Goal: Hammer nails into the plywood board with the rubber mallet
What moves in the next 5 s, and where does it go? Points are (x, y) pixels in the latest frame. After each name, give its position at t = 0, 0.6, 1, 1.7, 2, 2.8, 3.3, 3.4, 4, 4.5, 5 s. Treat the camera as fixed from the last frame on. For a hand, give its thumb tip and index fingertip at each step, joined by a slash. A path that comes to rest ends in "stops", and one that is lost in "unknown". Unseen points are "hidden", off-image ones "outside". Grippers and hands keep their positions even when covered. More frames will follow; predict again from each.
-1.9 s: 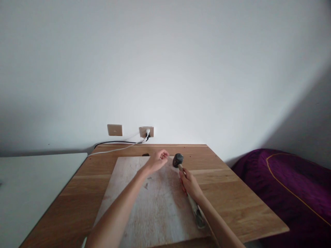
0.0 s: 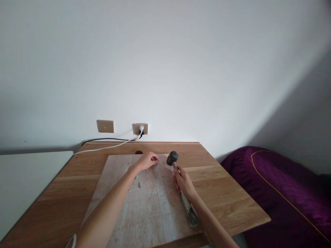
rubber mallet: (180, 183) (180, 176) (173, 176) stops
left hand: (158, 162)/(159, 162) (157, 164)/(159, 156) (158, 164)/(159, 155) (158, 166)/(160, 155) (157, 162)/(160, 156) (158, 163)/(160, 156) (158, 162)/(159, 155) (157, 162)/(159, 156) (157, 163)/(160, 155) (158, 165)/(160, 153) unknown
right hand: (172, 169)/(173, 171) (171, 163)/(172, 165) (165, 162)/(165, 164) (162, 165)/(161, 167) (165, 164)/(165, 166) (166, 163)/(166, 166) (164, 164)/(165, 166) (164, 163)/(165, 165) stops

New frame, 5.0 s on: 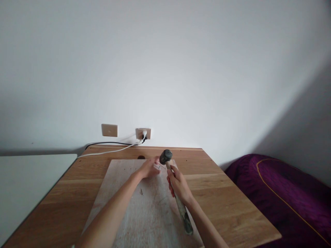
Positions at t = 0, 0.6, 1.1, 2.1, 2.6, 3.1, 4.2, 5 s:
rubber mallet: (175, 185) (181, 198) (180, 200) (181, 200) (181, 199) (180, 197) (188, 209) (188, 209)
plywood board: (143, 202) (143, 202) (143, 202) (143, 202) (143, 202) (142, 199) (144, 209) (146, 212)
right hand: (166, 170)/(165, 171) (171, 186)/(170, 187) (172, 186)/(170, 189) (172, 186)/(170, 188) (173, 185)/(170, 188) (173, 185)/(170, 188) (182, 197)/(179, 195) (182, 197)/(178, 196)

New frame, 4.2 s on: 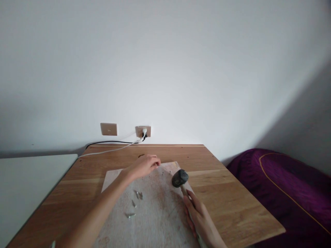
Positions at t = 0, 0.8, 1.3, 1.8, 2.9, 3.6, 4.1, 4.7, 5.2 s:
rubber mallet: (190, 206) (190, 206) (190, 207) hidden (181, 196) (176, 194) (179, 196) (177, 195) (175, 198)
left hand: (156, 167)/(158, 168) (157, 175)/(156, 174) (159, 178)/(157, 173) (157, 175)/(156, 175) (156, 180)/(158, 169) (157, 178)/(156, 173) stops

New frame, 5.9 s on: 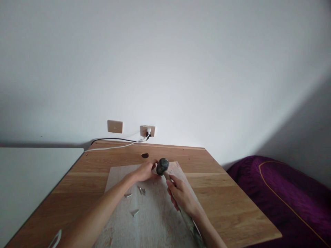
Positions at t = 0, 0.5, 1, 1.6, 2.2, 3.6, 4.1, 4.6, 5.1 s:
rubber mallet: (176, 196) (185, 205) stops
small metal nail: (140, 189) (140, 189) (143, 188) (146, 186) (152, 167) (154, 166) (154, 166) (150, 157) (153, 163)
left hand: (160, 179)/(160, 167) (155, 183)/(154, 177) (144, 193)/(147, 191) (145, 190)/(146, 189) (151, 170)/(153, 169) (152, 170)/(152, 169) (152, 171)/(152, 170) (151, 158)/(150, 159) (150, 166)/(152, 166)
right hand: (167, 179)/(165, 181) (178, 193)/(175, 199) (179, 192)/(178, 202) (178, 192)/(175, 196) (178, 193)/(177, 201) stops

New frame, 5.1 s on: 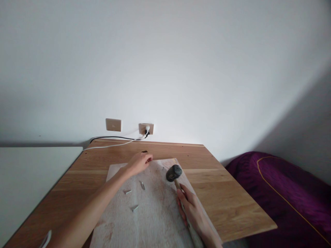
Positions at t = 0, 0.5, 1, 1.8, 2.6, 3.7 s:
small metal nail: (152, 160) (148, 157) (151, 166) (151, 166) stops
left hand: (149, 163)/(150, 163) (146, 158)/(148, 159) (147, 169)/(150, 170) (148, 170)/(151, 170) (153, 171)/(149, 170) (153, 170)/(150, 169)

